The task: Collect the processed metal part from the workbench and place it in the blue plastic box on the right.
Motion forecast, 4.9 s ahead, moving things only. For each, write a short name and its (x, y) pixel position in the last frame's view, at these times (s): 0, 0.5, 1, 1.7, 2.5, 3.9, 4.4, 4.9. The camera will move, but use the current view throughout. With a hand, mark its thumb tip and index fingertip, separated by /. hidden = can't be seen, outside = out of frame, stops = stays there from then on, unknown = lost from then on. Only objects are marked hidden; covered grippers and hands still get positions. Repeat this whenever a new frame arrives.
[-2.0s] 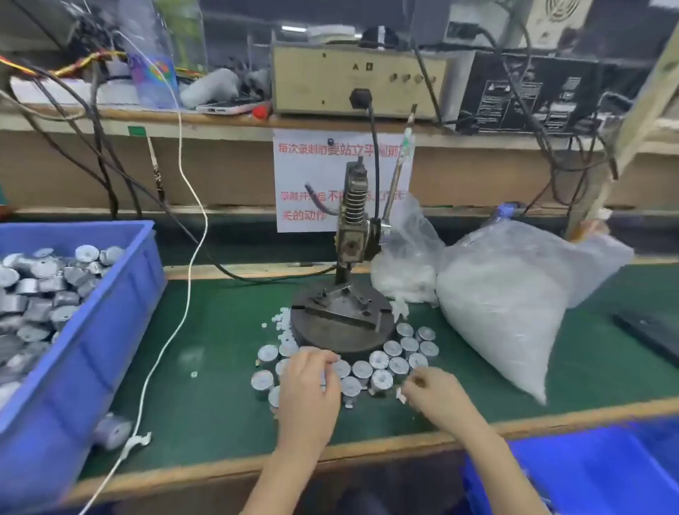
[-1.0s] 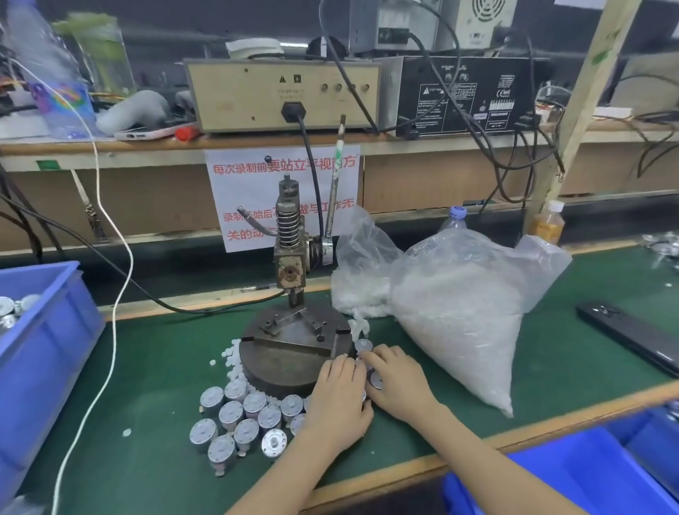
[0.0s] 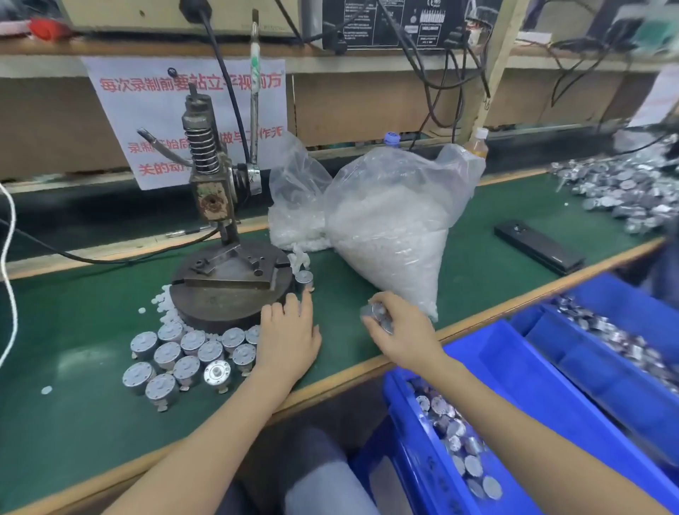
handful of small silver motors: (378, 315) (454, 387) (430, 385) hidden hidden hidden hidden hidden
handful of small silver motors: hidden hidden hidden (300, 322) (291, 324) (354, 331) (467, 388) (440, 401)
left hand: (309, 340)/(296, 301) (307, 332)/(293, 314) (302, 342)/(291, 325) (299, 338)/(283, 308) (291, 355)/(264, 323) (293, 350)/(268, 333) (302, 340)/(281, 319) (301, 340)/(283, 322)
right hand: (366, 315)/(369, 303) (442, 384)/(450, 386) (411, 383)/(426, 377) (362, 320)/(365, 328) (279, 328)/(290, 310) (333, 330)/(350, 325) (449, 377)/(460, 385) (424, 420)/(431, 409)

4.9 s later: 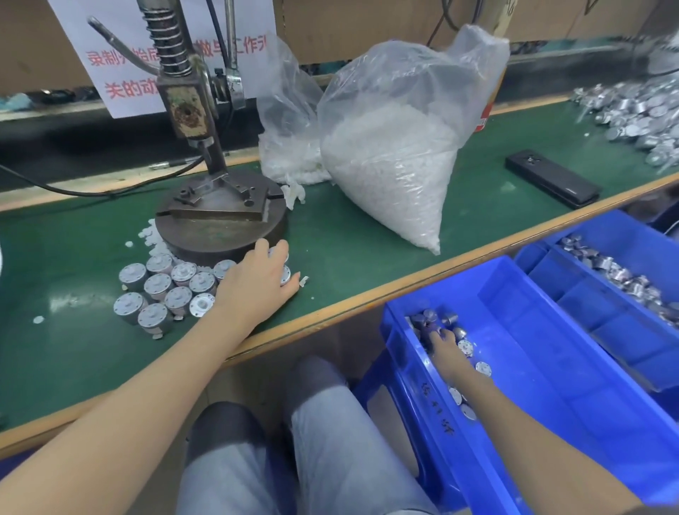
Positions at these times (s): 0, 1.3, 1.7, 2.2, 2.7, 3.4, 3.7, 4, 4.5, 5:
handful of small silver motors: (281, 272) (419, 258) (472, 333) (447, 327) hidden hidden hidden hidden hidden hidden
handful of small silver motors: (197, 296) (197, 296) (197, 296) (197, 296) (197, 296) (203, 303) (204, 297) (209, 292) (418, 249) (434, 324)
left hand: (296, 272)/(278, 254) (433, 264)/(416, 246) (479, 344)/(472, 319) (456, 334)/(451, 323) (224, 242)/(228, 245) (174, 282)/(172, 263) (184, 283)/(174, 261) (182, 282)/(169, 259) (182, 282)/(174, 266) (198, 283)/(189, 271)
right hand: (420, 351)/(428, 342) (451, 273)/(437, 241) (509, 319)/(503, 297) (468, 318)/(463, 294) (263, 278)/(265, 237) (186, 323)/(197, 289) (196, 317)/(215, 297) (195, 312)/(219, 295) (392, 240)/(397, 251) (422, 318)/(429, 336)

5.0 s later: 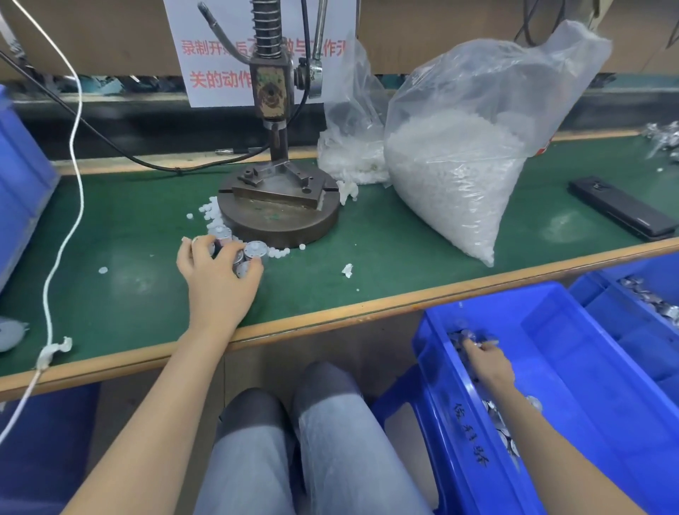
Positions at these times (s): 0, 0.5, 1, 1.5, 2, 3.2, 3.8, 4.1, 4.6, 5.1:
handful of small silver motors: (247, 256) (247, 256) (247, 256) (247, 256) (220, 279) (233, 272) (279, 237) (307, 245) (502, 240) (555, 369)
handful of small silver motors: (215, 247) (215, 247) (212, 251) (209, 254) (209, 258) (229, 248) (217, 253) (194, 245) (454, 241) (500, 354)
left hand: (249, 258)/(242, 247) (250, 257)/(240, 246) (209, 249)/(220, 240) (190, 248)/(200, 239) (197, 251)/(199, 234) (226, 243)/(226, 225) (226, 245)/(214, 242) (208, 229)/(202, 234) (466, 207)/(465, 219) (524, 354)/(520, 357)
right hand: (462, 335)/(466, 355) (448, 342)/(458, 350) (358, 266)/(360, 277) (217, 312)/(217, 251) (216, 291)/(227, 269) (230, 291)/(251, 276) (263, 235)/(272, 235) (305, 212)/(303, 229) (507, 201)/(490, 217) (536, 350)/(531, 368)

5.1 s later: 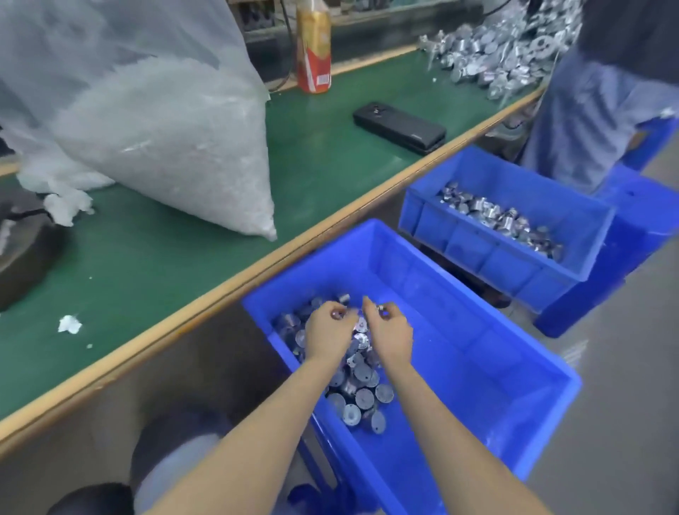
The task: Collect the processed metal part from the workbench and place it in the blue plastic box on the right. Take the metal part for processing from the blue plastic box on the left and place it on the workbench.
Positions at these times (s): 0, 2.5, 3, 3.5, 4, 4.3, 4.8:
right hand: (365, 298)/(369, 316) outside outside outside outside outside outside

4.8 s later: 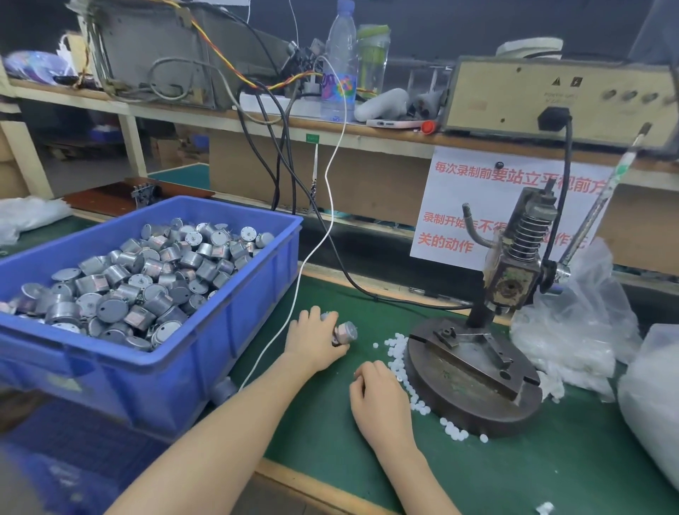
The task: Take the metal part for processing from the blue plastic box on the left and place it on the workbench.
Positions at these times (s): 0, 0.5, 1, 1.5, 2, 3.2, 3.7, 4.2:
handful of small silver motors: (342, 332) (335, 322) (328, 327) (327, 324) (327, 323) (330, 336) (332, 327) (338, 331)
left hand: (347, 341)/(332, 317) (365, 339)/(389, 309) (385, 316)/(386, 307) (350, 316)/(363, 300) (358, 330)/(360, 324) (213, 298)/(206, 285) (204, 297)/(201, 273) (213, 300)/(214, 284)
right hand: (360, 372)/(358, 373) (362, 373)/(359, 372) (361, 374)/(361, 379) (361, 373)/(359, 373) (362, 371)/(360, 371) (303, 419)/(307, 380) (304, 367)/(314, 347) (331, 368)/(332, 334)

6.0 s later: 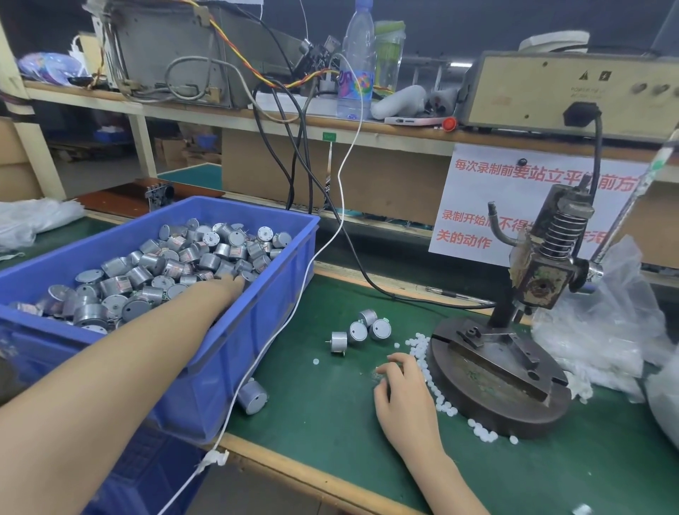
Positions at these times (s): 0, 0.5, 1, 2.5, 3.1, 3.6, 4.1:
right hand: (384, 375)/(380, 367) (384, 375)/(380, 370) (384, 376)/(380, 371) (384, 378)/(380, 379) stops

